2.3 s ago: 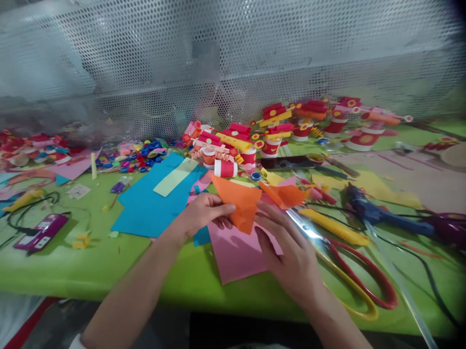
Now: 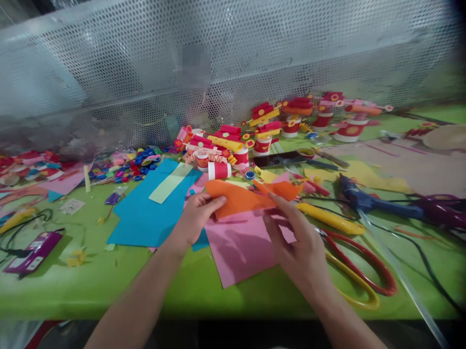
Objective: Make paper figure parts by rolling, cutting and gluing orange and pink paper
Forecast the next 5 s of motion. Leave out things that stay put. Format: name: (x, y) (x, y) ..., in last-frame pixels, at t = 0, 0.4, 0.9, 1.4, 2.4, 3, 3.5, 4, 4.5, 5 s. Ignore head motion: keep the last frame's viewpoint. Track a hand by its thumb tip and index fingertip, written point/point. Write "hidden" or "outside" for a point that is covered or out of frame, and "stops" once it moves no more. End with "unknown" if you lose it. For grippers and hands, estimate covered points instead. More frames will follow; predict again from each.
orange paper piece: (236, 199) (223, 187) (252, 200) (271, 194) (261, 200) (259, 200) (257, 199) (258, 198) (254, 201) (256, 204)
left hand: (229, 197)/(229, 199) (216, 187)/(216, 189) (234, 200)/(242, 207) (218, 205)/(217, 171) (249, 224)/(251, 208) (248, 212)/(247, 212) (247, 207)/(239, 211) (243, 205)/(230, 204) (253, 224)/(251, 211) (255, 231)/(254, 215)
right hand: (267, 218)/(264, 197) (264, 216)/(265, 202) (260, 220)/(251, 206) (277, 212)/(279, 203) (270, 219)/(274, 215) (264, 219)/(267, 220) (263, 220)/(267, 209) (260, 220)/(256, 214) (261, 224)/(260, 216) (263, 223)/(263, 219)

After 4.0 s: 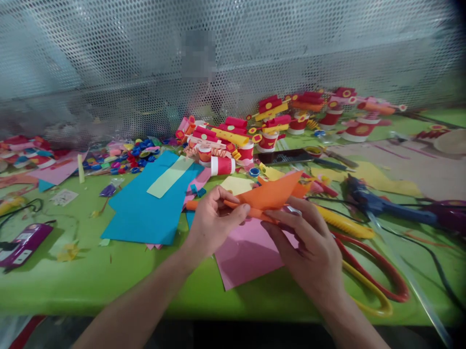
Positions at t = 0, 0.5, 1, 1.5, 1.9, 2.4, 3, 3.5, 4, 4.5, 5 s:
orange paper piece: (268, 197) (264, 201) (265, 204) (266, 203) (264, 203) (262, 205) (257, 216) (259, 213) (267, 208) (260, 212) (255, 203)
left hand: (252, 204)/(236, 202) (263, 226)/(260, 211) (266, 234)/(264, 216) (260, 218)/(253, 216) (257, 213)/(247, 220) (257, 210)/(241, 206) (259, 211)/(255, 211) (261, 219)/(253, 207) (257, 219)/(254, 215) (258, 213)/(241, 204) (260, 219)/(252, 213)
right hand: (268, 221)/(265, 214) (270, 224)/(269, 217) (273, 224)/(273, 219) (273, 223)/(276, 220) (270, 223)/(281, 200) (267, 225)/(280, 196) (270, 223)/(272, 215) (272, 223)/(277, 208) (264, 228)/(265, 206) (267, 215)/(260, 198) (264, 212)/(262, 190)

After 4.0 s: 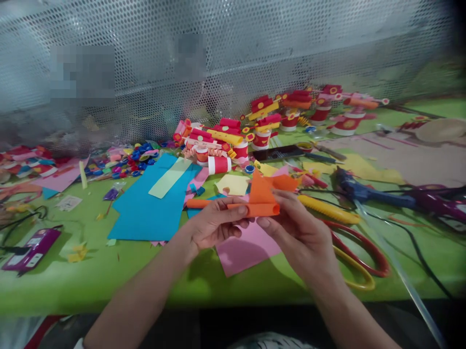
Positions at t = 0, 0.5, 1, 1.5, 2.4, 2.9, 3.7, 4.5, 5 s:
orange paper piece: (259, 200) (253, 204) (249, 196) (265, 195) (247, 199) (252, 197) (241, 197) (249, 199) (248, 202)
left hand: (250, 209)/(249, 207) (251, 204)/(236, 197) (253, 209)/(246, 205) (251, 215)/(256, 213) (254, 201)/(248, 199) (250, 196)/(241, 196) (251, 200)/(245, 200) (249, 198)/(242, 203) (244, 206)/(242, 200)
right hand: (258, 217)/(257, 198) (260, 206)/(253, 191) (257, 204)/(254, 184) (260, 211)/(253, 201) (257, 213)/(248, 200) (248, 213)/(249, 205) (256, 216)/(266, 204) (258, 213)/(260, 204) (260, 212)/(263, 204)

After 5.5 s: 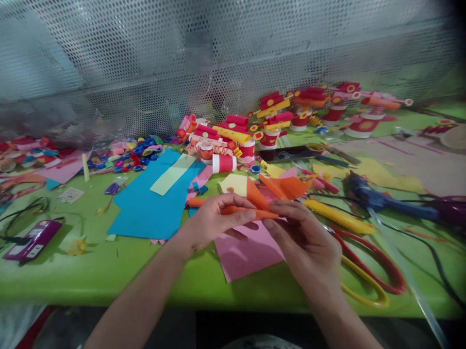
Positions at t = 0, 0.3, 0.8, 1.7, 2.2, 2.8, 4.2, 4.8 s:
left hand: (258, 216)/(256, 210) (257, 212)/(253, 212) (261, 213)/(254, 215) (257, 209)/(254, 206) (258, 212)/(255, 209) (253, 206)/(249, 188) (250, 205)/(251, 204) (258, 206)/(255, 210)
right hand: (267, 221)/(271, 211) (257, 226)/(261, 204) (257, 227)/(261, 202) (266, 221)/(277, 191) (273, 215)/(275, 196) (275, 214)/(280, 205) (272, 215)/(278, 207) (261, 220)/(267, 208)

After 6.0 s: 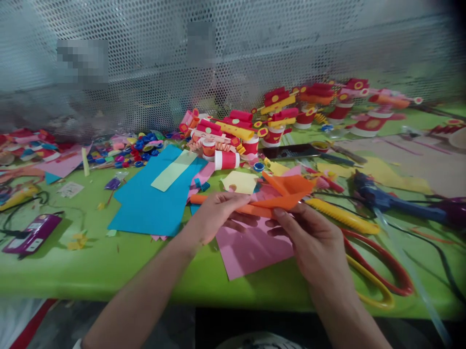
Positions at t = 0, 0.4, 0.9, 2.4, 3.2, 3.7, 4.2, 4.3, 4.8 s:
left hand: (255, 195)/(262, 201) (257, 194)/(262, 204) (263, 210)/(263, 213) (256, 203)/(259, 211) (253, 201)/(256, 212) (254, 201)/(258, 212) (254, 198)/(257, 209) (253, 198)/(258, 208) (261, 201)/(260, 215)
right hand: (274, 209)/(276, 207) (275, 210)/(277, 208) (273, 211)/(271, 206) (282, 213)/(286, 217) (275, 214)/(277, 223) (278, 214)/(283, 224) (284, 214)/(283, 210) (281, 217)/(279, 208) (264, 218)/(265, 212)

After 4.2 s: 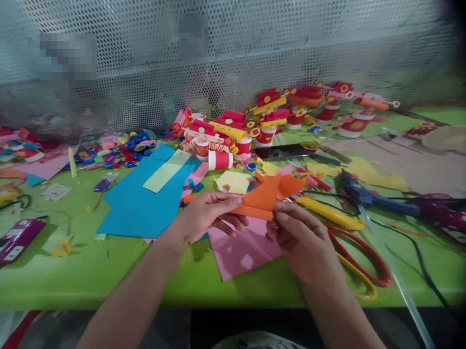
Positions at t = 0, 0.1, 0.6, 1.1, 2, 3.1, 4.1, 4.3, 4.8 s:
left hand: (246, 198)/(249, 208) (246, 198)/(250, 207) (253, 201)/(253, 215) (251, 200)/(258, 211) (246, 200)/(247, 215) (243, 193)/(253, 203) (253, 220)/(248, 207) (253, 213)/(247, 207) (252, 210)/(247, 207)
right hand: (275, 213)/(274, 209) (272, 216)/(270, 207) (256, 218)/(257, 212) (264, 214)/(261, 217) (276, 213)/(275, 216) (270, 216)/(272, 224) (272, 218)/(277, 222) (271, 217)/(276, 220) (271, 216)/(273, 219)

